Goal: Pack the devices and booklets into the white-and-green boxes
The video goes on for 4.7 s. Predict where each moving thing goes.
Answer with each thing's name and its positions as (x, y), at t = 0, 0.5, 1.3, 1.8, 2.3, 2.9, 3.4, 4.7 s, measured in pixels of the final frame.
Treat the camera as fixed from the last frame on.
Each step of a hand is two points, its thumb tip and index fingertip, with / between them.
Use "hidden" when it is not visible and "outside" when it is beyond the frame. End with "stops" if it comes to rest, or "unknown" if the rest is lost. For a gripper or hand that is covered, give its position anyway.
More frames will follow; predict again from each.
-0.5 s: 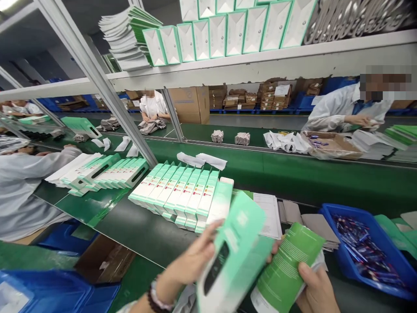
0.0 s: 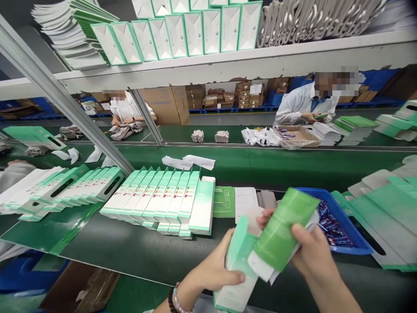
white-and-green box: (238, 268) (247, 265) (239, 240) (245, 254) (250, 244) (247, 246) (245, 245) (249, 243)
green booklet with white-wrapped device: (284, 232) (264, 213) (251, 240) (244, 254) (249, 244) hidden hidden hidden
small purple battery pack: hidden hidden hidden hidden (287, 229) (253, 243) (253, 243) hidden
left hand: (249, 282)/(249, 232) (254, 278)/(252, 228) (250, 260)/(242, 228) (247, 268)/(238, 232) (254, 258)/(243, 225) (250, 257)/(242, 229) (251, 259)/(244, 231) (251, 254)/(249, 245)
right hand: (287, 221)/(274, 210) (261, 221)/(259, 197) (238, 264)/(229, 255) (315, 209)/(312, 207) (291, 226)/(291, 221) (250, 267)/(245, 255) (251, 260)/(244, 256) (258, 252)/(251, 237)

